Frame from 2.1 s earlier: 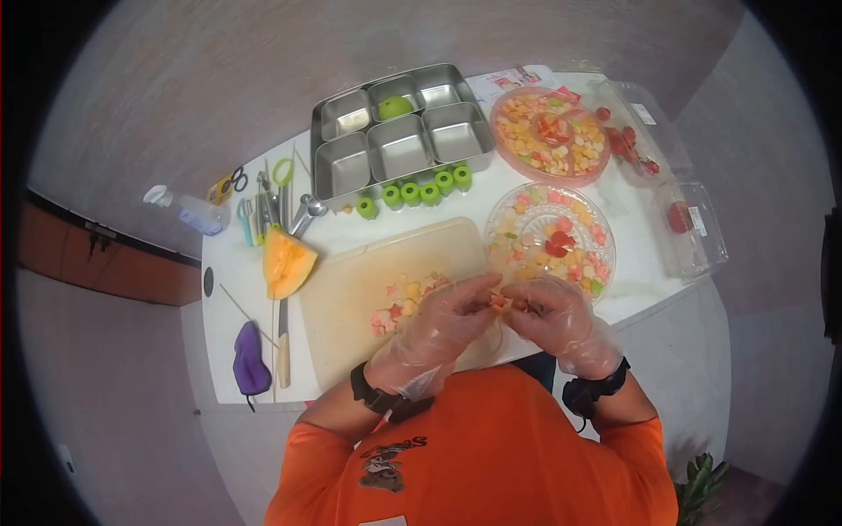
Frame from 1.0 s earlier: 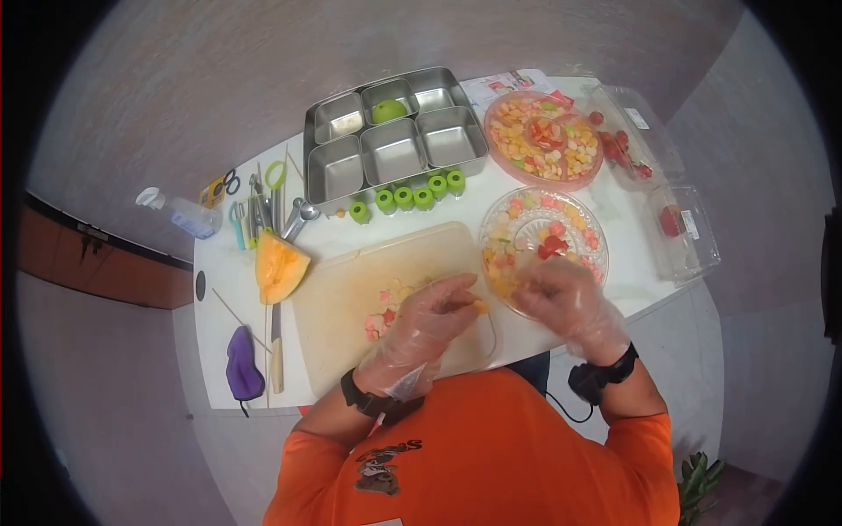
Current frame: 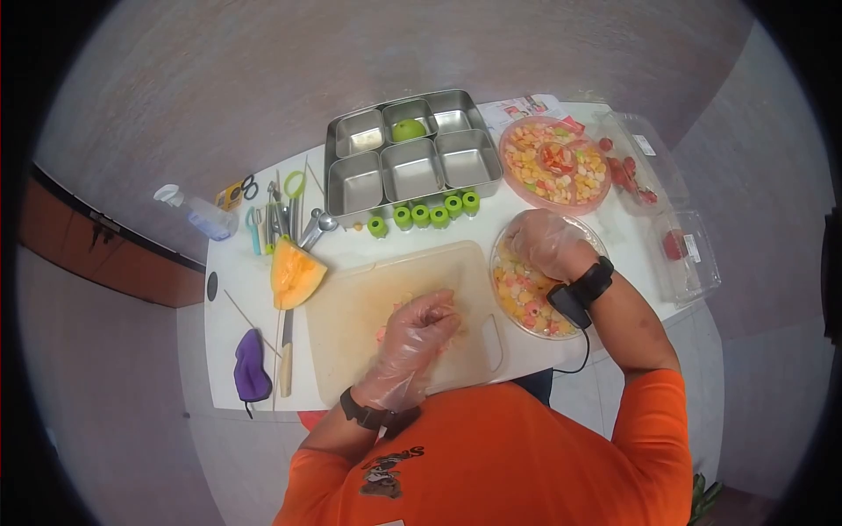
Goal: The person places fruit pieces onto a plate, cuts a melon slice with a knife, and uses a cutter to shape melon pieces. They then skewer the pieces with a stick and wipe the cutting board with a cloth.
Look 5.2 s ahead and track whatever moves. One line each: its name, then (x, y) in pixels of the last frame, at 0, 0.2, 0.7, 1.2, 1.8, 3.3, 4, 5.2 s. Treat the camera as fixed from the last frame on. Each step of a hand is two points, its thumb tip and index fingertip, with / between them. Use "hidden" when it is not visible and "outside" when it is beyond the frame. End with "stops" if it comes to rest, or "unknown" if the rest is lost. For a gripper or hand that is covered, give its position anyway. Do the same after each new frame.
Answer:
small handful of shaped fruit pieces: hidden hidden hidden (442, 328) (404, 310) hidden hidden hidden
left hand: (452, 320)/(450, 293) (450, 319)/(448, 294) (402, 323)/(402, 289) (421, 329)/(435, 292) (426, 326)/(435, 297) (405, 324)/(399, 301) (443, 332)/(443, 313) (412, 322)/(414, 296)
right hand: (516, 240)/(519, 241) (515, 244)/(520, 244) (556, 297)/(562, 296) (521, 341)/(527, 338) (507, 349)/(513, 345) (517, 250)/(524, 249) (479, 355)/(484, 353) (453, 327)/(459, 322)

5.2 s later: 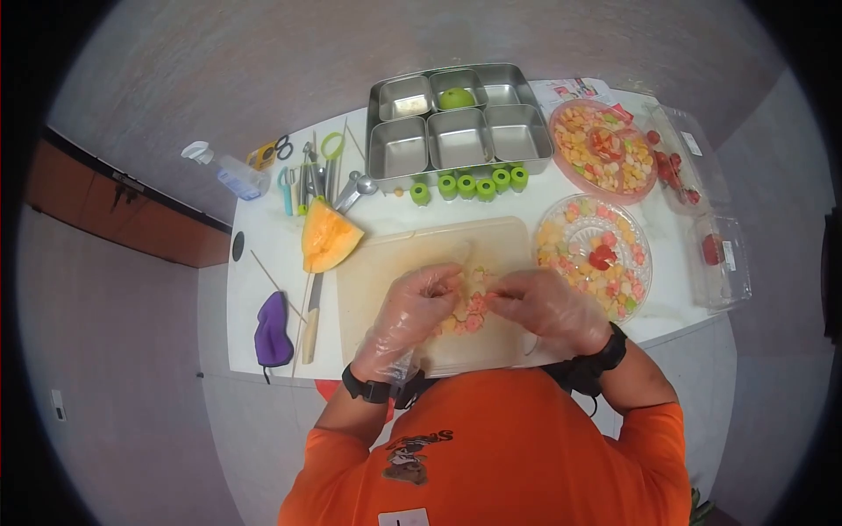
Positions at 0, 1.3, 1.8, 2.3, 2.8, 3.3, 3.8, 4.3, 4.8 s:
small handful of shaped fruit pieces: hidden (491, 294) (504, 292) (517, 291) (517, 292) (518, 294) (518, 295) (510, 292) (521, 289)
left hand: (451, 295)/(454, 269) (491, 303)/(487, 289) (498, 296)/(495, 272) (511, 293)/(506, 262) (507, 301)/(502, 267) (509, 296)/(503, 266) (507, 295)/(505, 261) (506, 296)/(499, 263) (506, 283)/(504, 256)
right hand: (496, 304)/(501, 300) (575, 232)/(582, 238) (561, 261)/(564, 247) (527, 302)/(522, 290) (579, 237)/(588, 235) (583, 240)/(592, 232) (525, 306)/(525, 288) (516, 308)/(517, 300) (532, 283)/(527, 276)

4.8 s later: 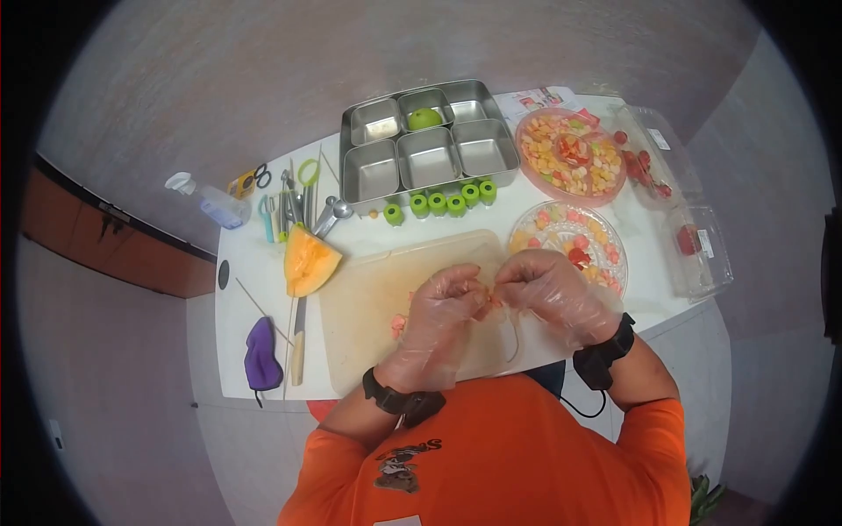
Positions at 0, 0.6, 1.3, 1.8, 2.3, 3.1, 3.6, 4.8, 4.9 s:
yellow shaped melon piece: hidden hidden hidden hidden (429, 336) (420, 321) (466, 345) hidden hidden
left hand: (479, 293)/(476, 268) (476, 293)/(470, 267) (445, 296)/(440, 276) (396, 322)/(386, 292) (431, 348)/(428, 313) (415, 327)/(419, 312) (454, 354)/(451, 340) (378, 314)/(372, 305) (382, 313)/(373, 302)
right hand: (503, 291)/(498, 284) (515, 279)/(512, 267) (550, 231)/(549, 235) (489, 344)/(492, 340) (479, 356)/(483, 354) (479, 356)/(481, 350) (469, 350)/(469, 333) (546, 215)/(542, 209) (498, 268)/(498, 248)

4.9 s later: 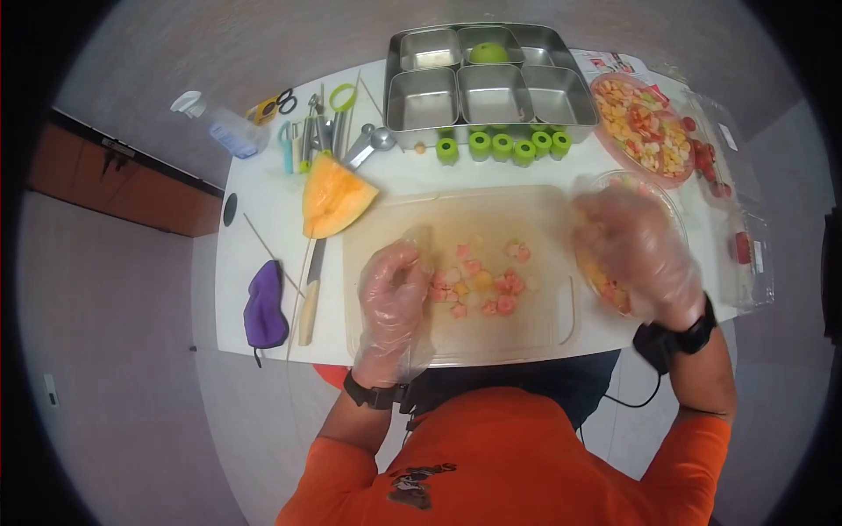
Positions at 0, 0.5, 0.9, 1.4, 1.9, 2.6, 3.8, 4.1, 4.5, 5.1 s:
right hand: (587, 234)/(587, 210) (512, 298)/(518, 281) (539, 286)/(535, 274) (622, 180)/(621, 173) (613, 179)/(607, 173) (620, 156)/(613, 144) (524, 249)/(523, 238) (528, 248)/(531, 240) (616, 173)/(619, 175) (627, 196)/(627, 188)

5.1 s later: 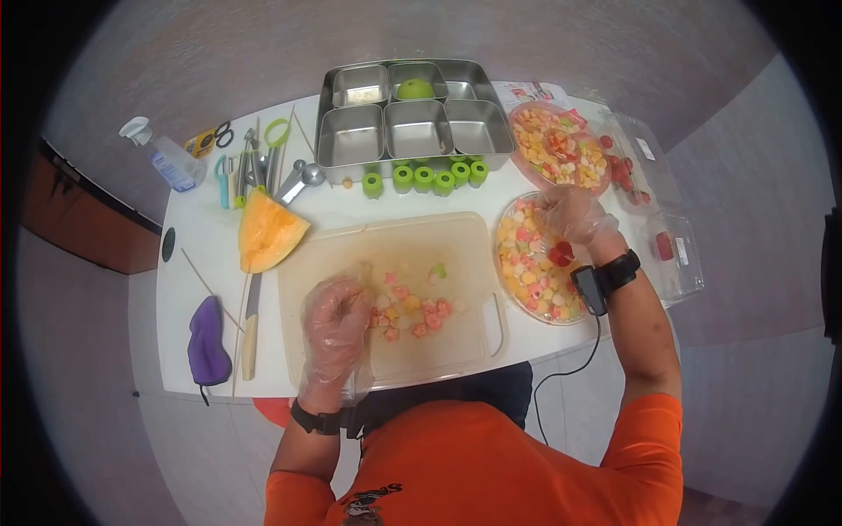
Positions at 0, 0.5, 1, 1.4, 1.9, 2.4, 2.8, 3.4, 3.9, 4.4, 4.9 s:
pink shaped fruit piece: (443, 308) (443, 308) (443, 308) (443, 308) (448, 308) (570, 202) hidden hidden hidden hidden hidden
right hand: (544, 214)/(543, 207) (541, 218)/(545, 218) (562, 204)/(563, 200) (454, 314)/(451, 294) (455, 311)/(462, 303) (570, 205)/(572, 200) (556, 211)/(558, 213) (501, 294)/(501, 272) (471, 316)/(474, 309) (489, 371)/(478, 348) (496, 366)/(497, 361)

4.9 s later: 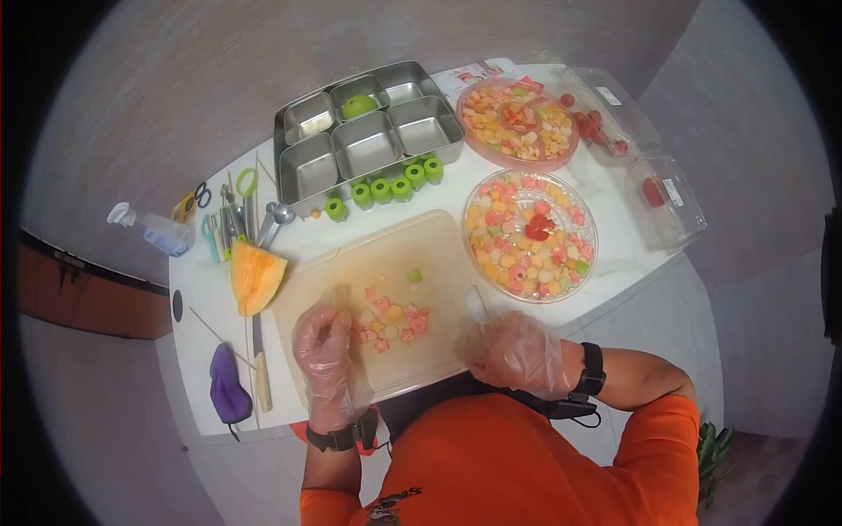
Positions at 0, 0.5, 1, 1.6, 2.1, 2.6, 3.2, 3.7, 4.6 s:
clear round plate of fruit: (529, 235) (529, 235) (529, 235) (526, 234) (496, 240) (503, 238) stops
left hand: (343, 319)/(337, 313) (428, 262)/(424, 226) (478, 217)/(472, 191) (403, 240)/(398, 221) (384, 253)/(379, 230) (372, 259)/(360, 235) (335, 341)/(322, 316) (479, 233)/(508, 209) (496, 231)/(507, 215)
right hand: (484, 358)/(484, 354) (530, 182)/(528, 180) (554, 176)/(558, 173) (590, 228)/(591, 219) (566, 245)/(564, 237) (572, 232)/(571, 223) (578, 233)/(575, 227) (580, 235)/(580, 230) (584, 239)/(587, 231)

